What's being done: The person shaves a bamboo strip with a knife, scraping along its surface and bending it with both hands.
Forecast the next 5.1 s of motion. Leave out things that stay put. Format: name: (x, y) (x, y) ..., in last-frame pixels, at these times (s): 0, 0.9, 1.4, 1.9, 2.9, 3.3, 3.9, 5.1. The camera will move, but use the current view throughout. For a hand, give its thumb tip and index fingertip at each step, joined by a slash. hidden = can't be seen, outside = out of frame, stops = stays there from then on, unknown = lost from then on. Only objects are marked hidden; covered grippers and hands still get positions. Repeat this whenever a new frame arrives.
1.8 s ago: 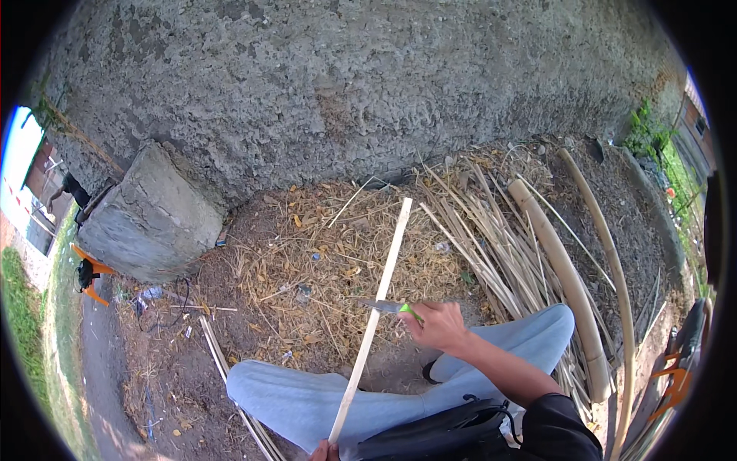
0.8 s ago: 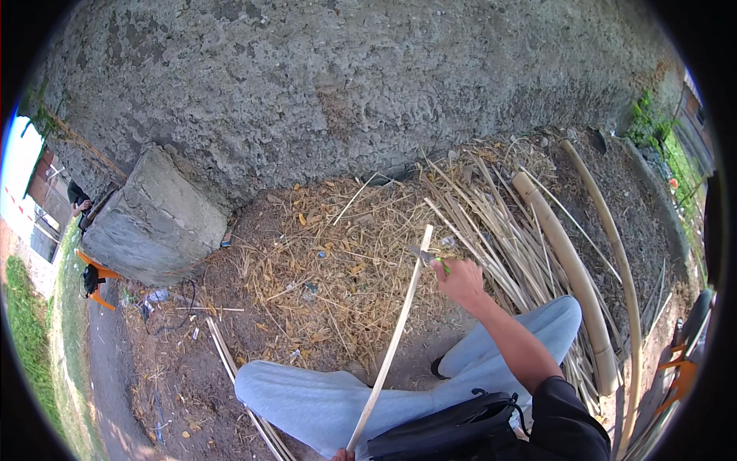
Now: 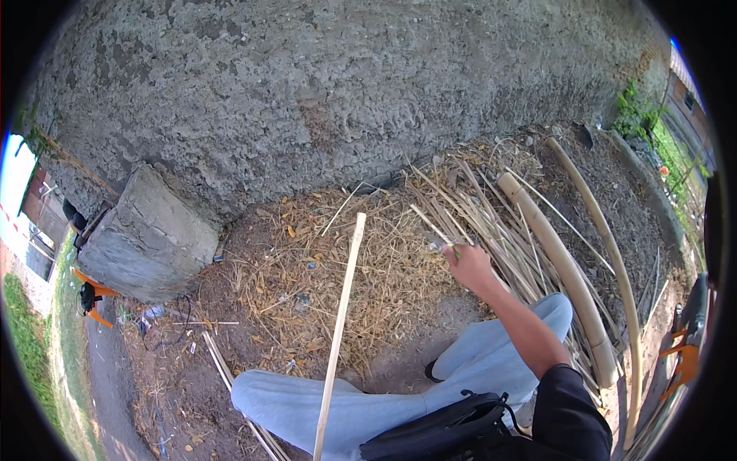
long flat bamboo strip: (329, 386) (368, 346) (378, 343) (380, 353) (356, 391) (338, 377) (345, 371) (362, 370)
green-handled knife: (451, 250) (385, 363) (384, 369) (418, 286) (480, 235) (454, 284) (416, 326) (395, 308)
left hand: outside (351, 415)/(357, 424) (357, 411)/(366, 416) (355, 423)/(361, 438) outside (310, 439)/(313, 449) (330, 405)/(335, 408) (348, 416)/(360, 427)
right hand: (447, 246)/(458, 258) (388, 371)/(393, 362) (387, 375)/(397, 365) (417, 294)/(426, 299) (472, 228)/(473, 244) (453, 280)/(448, 298) (419, 330)/(423, 332) (391, 323)/(402, 318)

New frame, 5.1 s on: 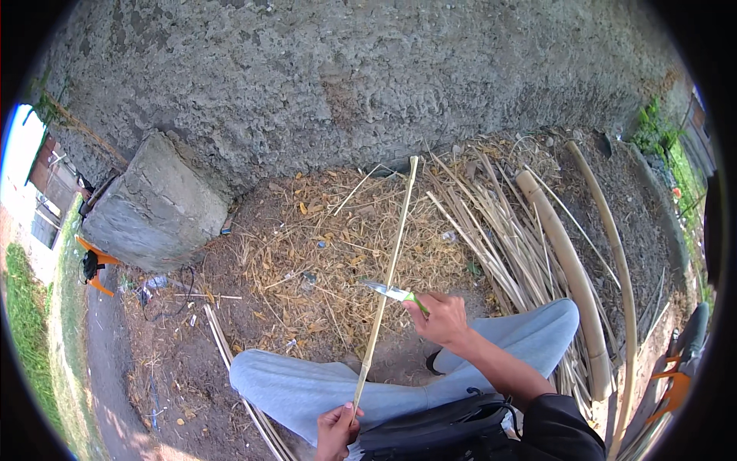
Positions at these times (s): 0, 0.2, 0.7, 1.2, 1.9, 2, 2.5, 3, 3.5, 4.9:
long flat bamboo strip: (367, 357) (364, 356) (372, 389) (357, 383) (367, 370) (365, 365) (363, 362) (366, 357) (367, 362) (369, 372)
green-handled knife: (408, 296) (390, 324) (437, 244) (404, 291) (419, 259) (403, 281) (385, 352) (406, 295) (413, 267) (430, 248)
left hand: (349, 403)/(360, 416) (348, 406)/(358, 417) (344, 430)/(352, 446) (340, 426)/(349, 436) (347, 407)/(356, 419) (348, 409)/(356, 420) (347, 405)/(356, 419) (345, 403)/(353, 419) (342, 404)/(347, 424) (348, 412)/(353, 424)
right hand: (402, 311)/(413, 307) (396, 325)/(407, 322) (428, 262)/(435, 266) (407, 298)/(415, 296) (408, 280)/(415, 280) (405, 289)/(412, 287) (398, 330)/(410, 327) (403, 307)/(414, 305) (407, 283)/(415, 284) (419, 266)/(428, 268)

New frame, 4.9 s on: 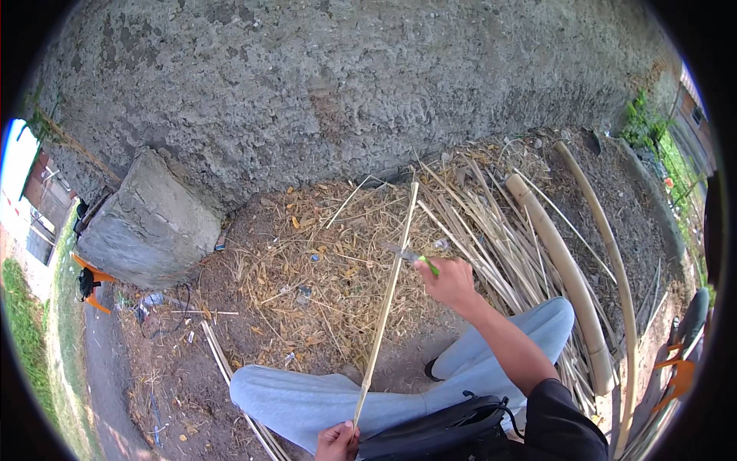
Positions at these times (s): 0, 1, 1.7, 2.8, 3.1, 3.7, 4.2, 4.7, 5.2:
long flat bamboo strip: (366, 383) (358, 405) (335, 381) (330, 386) (334, 385) (335, 386) (338, 381) (354, 360) (384, 338)
green-handled knife: (420, 258) (416, 261) (468, 307) (465, 296) (459, 299) (455, 299) (447, 300) (439, 288) (456, 277)
left hand: (348, 422)/(354, 434) (338, 451)/outside (329, 425)/(337, 426) (328, 430)/(323, 428) (330, 430)/(323, 424) (331, 431)/(324, 425) (327, 420)/(320, 422) (318, 401)/(313, 404) (346, 384)/(335, 382)
right hand: (411, 277)/(419, 278) (421, 268)/(428, 271) (460, 308)/(469, 306) (466, 306)/(473, 303) (462, 308)/(468, 305) (453, 308)/(462, 308) (444, 307)/(456, 310) (416, 302)/(414, 309) (429, 293)/(436, 300)

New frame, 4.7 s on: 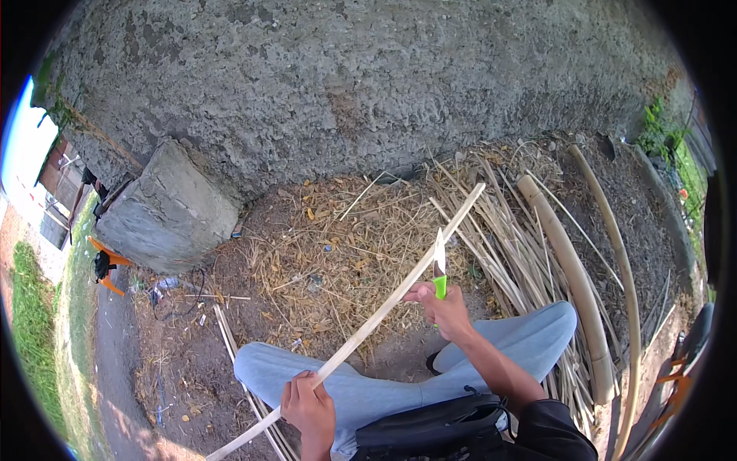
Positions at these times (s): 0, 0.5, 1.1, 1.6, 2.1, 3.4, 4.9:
long flat bamboo strip: (355, 341) (384, 321) (393, 272) (406, 276) (412, 279) (446, 296) (478, 275)
green-handled knife: (440, 277) (457, 267) (519, 250) (522, 252) (520, 253) (517, 269) (544, 258)
left hand: (318, 379)/(312, 381) (345, 363)/(334, 360) (356, 289)/(345, 279) (347, 288)/(354, 288) (344, 294)/(348, 293) (371, 315)/(371, 312) (305, 295)/(308, 297)
right hand: (418, 289)/(415, 296) (430, 281)/(436, 289) (494, 247)/(490, 259) (501, 248)/(493, 263) (497, 247)/(492, 263) (497, 266)/(492, 281) (526, 251)/(517, 266)

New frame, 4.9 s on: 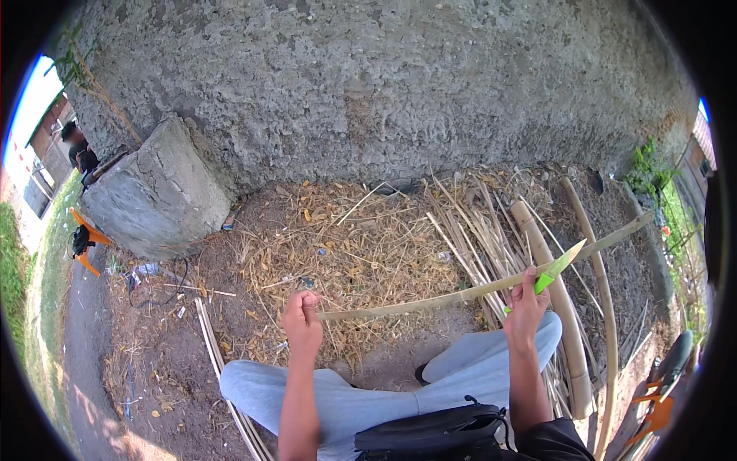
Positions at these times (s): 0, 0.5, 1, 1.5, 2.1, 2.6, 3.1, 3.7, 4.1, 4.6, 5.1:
long flat bamboo strip: (489, 287) (539, 234) (511, 111) (396, 283) (399, 280) (412, 294) (379, 315) (382, 328) (380, 333) (375, 344) (369, 353)
green-handled knife: (548, 274) (572, 239) (519, 155) (374, 306) (439, 277) (428, 305) (402, 328) (395, 344) (416, 314) (431, 293) (429, 299)
left hand: (309, 297)/(312, 299) (209, 314)/(225, 317) (184, 329)/(173, 319) (325, 337)/(319, 305) (317, 383)/(303, 372) (368, 369)/(338, 346) (351, 370)/(357, 380) (351, 380)/(358, 399) (350, 387)/(357, 405) (343, 404)/(348, 418) (337, 414)/(338, 431)
right hand: (533, 267)/(523, 281) (559, 228)/(547, 242) (513, 156)/(513, 138) (393, 294)/(384, 285) (450, 266)/(438, 249) (429, 288)/(421, 276) (405, 336)/(409, 333) (395, 349)/(399, 338) (407, 327)/(414, 320) (417, 311)/(423, 308) (421, 308)/(428, 311)

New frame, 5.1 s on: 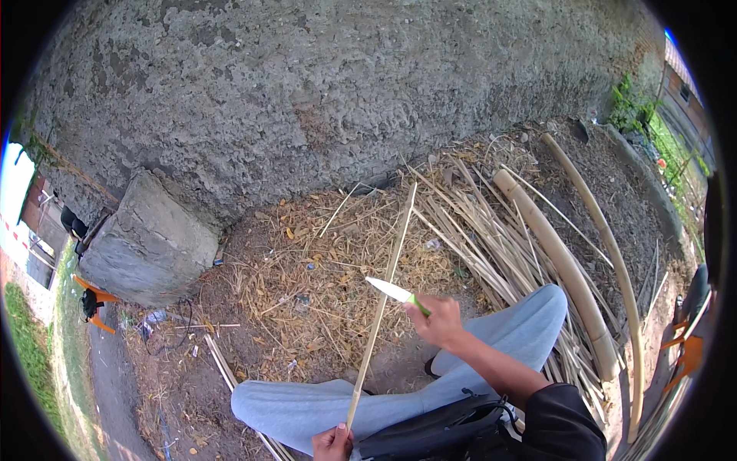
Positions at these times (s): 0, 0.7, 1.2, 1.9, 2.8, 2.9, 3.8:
long flat bamboo strip: (365, 361) (366, 380) (348, 378) (355, 341) (375, 383) (372, 386) (354, 339)
green-handled knife: (412, 298) (439, 252) (393, 322) (378, 360) (444, 256) (445, 255) (390, 332)
left hand: (343, 424)/(348, 440) (338, 439)/(345, 456) (333, 434)/(342, 447) (347, 408)/(358, 421) (349, 446)/(356, 458) (346, 448)/(354, 458) (339, 406)/(351, 413)
right hand: (405, 309)/(414, 310) (429, 264)/(436, 266) (393, 328)/(399, 320) (377, 369)/(381, 353) (442, 258)/(451, 269) (441, 259)/(451, 270) (390, 338)/(397, 341)

